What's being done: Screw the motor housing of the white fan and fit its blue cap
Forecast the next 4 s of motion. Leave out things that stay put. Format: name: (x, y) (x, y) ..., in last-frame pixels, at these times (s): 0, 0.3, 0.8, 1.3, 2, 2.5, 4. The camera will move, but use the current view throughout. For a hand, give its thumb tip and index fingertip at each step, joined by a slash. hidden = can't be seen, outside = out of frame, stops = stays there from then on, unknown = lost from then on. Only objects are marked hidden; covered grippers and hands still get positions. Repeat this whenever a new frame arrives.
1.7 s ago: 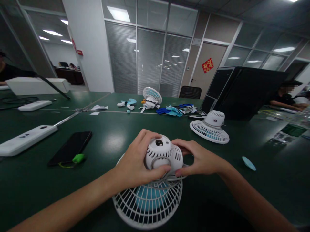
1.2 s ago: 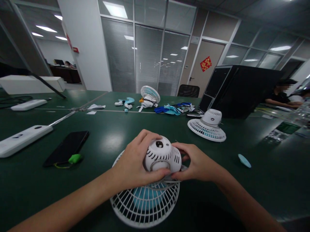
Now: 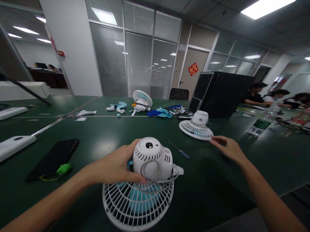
left hand: (145, 180)/(154, 145) (147, 183)/(153, 146) (147, 183)/(153, 145) (147, 184)/(153, 146) (147, 186)/(153, 145) (146, 186)/(152, 145) (156, 179)/(158, 147)
right hand: (209, 141)/(210, 140) (211, 143)/(214, 142) (210, 142)/(214, 141) (212, 139)/(216, 137) (183, 148)/(185, 147) (159, 149)/(161, 148) (154, 152)/(154, 155)

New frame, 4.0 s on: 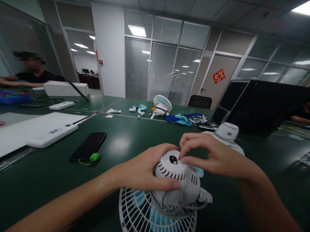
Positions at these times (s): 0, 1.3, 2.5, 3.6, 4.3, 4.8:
screwdriver with translucent purple handle: hidden (203, 133) (194, 132) (199, 137) (201, 139) (202, 140)
left hand: (183, 191)/(183, 156) (182, 196)/(186, 157) (182, 197)/(185, 159) (182, 197)/(188, 166) stops
right hand: (180, 160)/(180, 163) (205, 124)/(202, 125) (184, 126)/(191, 108) (207, 123)/(204, 114) (205, 126)/(209, 117) (217, 127)/(208, 115)

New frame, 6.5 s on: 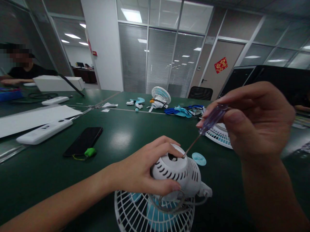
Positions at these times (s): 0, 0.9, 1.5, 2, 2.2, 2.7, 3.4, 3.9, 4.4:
screwdriver with translucent purple handle: (204, 130) (200, 127) (200, 127) (197, 126) (196, 127) (199, 128) (204, 128) (204, 128) (197, 127)
right hand: (211, 114)/(220, 104) (204, 113)/(207, 96) (194, 116)/(204, 99) (199, 119)/(197, 91) (197, 119)/(197, 92) (198, 123)/(202, 97) (208, 111)/(212, 105) (201, 115)/(215, 107) (200, 121)/(195, 96)

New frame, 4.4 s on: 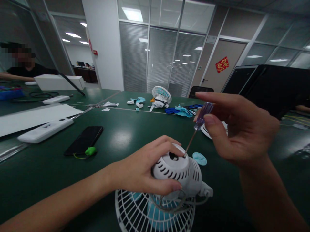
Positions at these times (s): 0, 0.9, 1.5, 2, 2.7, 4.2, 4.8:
round light blue cap: (200, 159) (200, 159) (199, 157) (199, 156) (199, 136) (171, 155) (172, 154)
screwdriver with translucent purple handle: (198, 127) (221, 127) hidden hidden hidden hidden hidden
left hand: (180, 196)/(187, 160) (181, 195)/(186, 161) (181, 194)/(186, 160) (182, 194)/(189, 162) (182, 194)/(189, 163) (180, 188)/(178, 140) (181, 188)/(179, 140)
right hand: (200, 121)/(196, 96) (210, 111)/(235, 115) (188, 152)/(196, 158) (195, 161)/(191, 147) (198, 139)/(197, 127) (170, 155)/(163, 150) (162, 164)/(184, 153)

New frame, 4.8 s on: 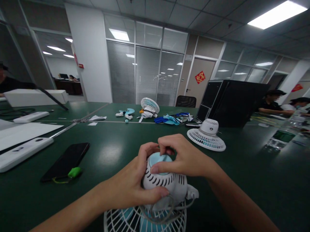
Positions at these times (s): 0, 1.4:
right hand: (149, 173)/(168, 160) (158, 161)/(148, 163)

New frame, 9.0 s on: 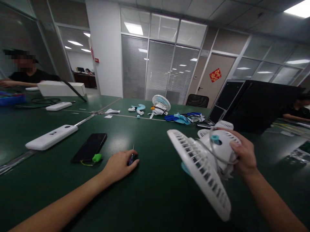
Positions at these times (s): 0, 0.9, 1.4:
white fan with blue blades: (208, 165) (165, 194) (165, 194)
right hand: (217, 139)/(212, 130) (208, 154)/(202, 132) (221, 164)/(217, 159)

